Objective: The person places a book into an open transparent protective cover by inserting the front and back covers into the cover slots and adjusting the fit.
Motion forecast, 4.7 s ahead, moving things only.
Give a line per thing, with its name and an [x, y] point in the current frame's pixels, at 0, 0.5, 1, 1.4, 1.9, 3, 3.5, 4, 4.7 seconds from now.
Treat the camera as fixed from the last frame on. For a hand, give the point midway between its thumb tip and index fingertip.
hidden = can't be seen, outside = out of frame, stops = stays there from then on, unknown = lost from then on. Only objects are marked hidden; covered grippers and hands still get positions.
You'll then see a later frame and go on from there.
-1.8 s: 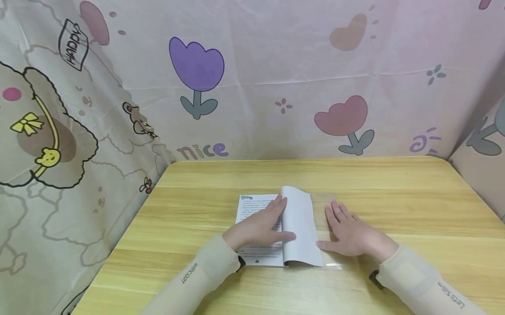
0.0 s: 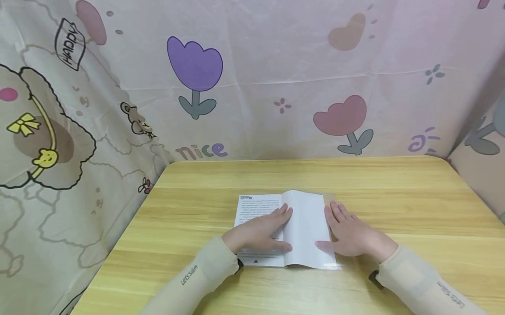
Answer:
maroon paperback book: [284, 229] [289, 231] [291, 230] [293, 230] [295, 228] [295, 226] [294, 226] [303, 225] [315, 224]
transparent protective book cover: [296, 231] [295, 232] [296, 231] [298, 231] [300, 229] [299, 228] [299, 227] [307, 226] [318, 225]

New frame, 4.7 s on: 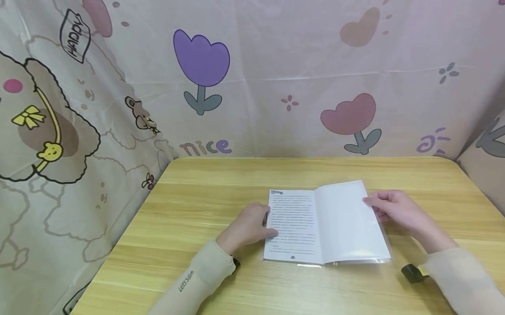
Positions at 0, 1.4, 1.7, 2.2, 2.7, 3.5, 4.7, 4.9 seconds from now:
maroon paperback book: [320, 224] [307, 223] [301, 223] [294, 224] [294, 223] [293, 225] [293, 219] [294, 220]
transparent protective book cover: [324, 225] [315, 223] [310, 223] [301, 224] [294, 225] [293, 226] [293, 221] [294, 221]
left hand: [269, 230] [271, 224] [267, 219] [263, 216] stops
right hand: [362, 207] [333, 197] [322, 205] [304, 218] [295, 225] [295, 239] [313, 233] [316, 237]

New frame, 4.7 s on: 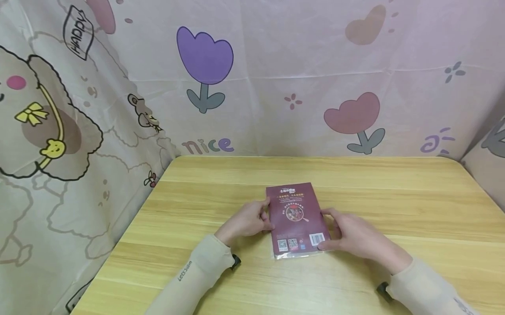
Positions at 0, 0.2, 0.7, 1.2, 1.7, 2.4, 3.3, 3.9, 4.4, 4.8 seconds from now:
left hand: [268, 213] [268, 213] [267, 213] [268, 216] [268, 219] [273, 221] [302, 195] [297, 196] stops
right hand: [315, 232] [318, 237] [318, 241] [321, 235] [321, 248] [318, 254] [317, 254] [318, 255] [318, 256] [313, 260]

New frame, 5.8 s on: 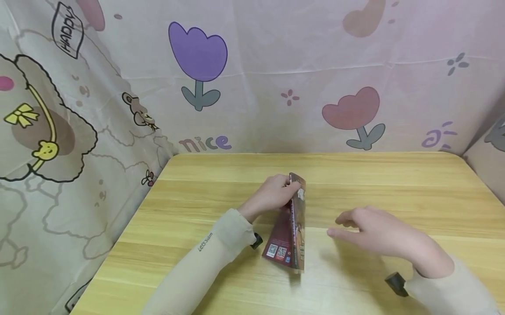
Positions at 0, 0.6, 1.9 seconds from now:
maroon paperback book: [290, 225] [301, 222] [303, 234]
transparent protective book cover: [290, 227] [301, 223] [305, 235]
left hand: [293, 192] [294, 186] [276, 207]
right hand: [329, 229] [348, 208] [347, 202]

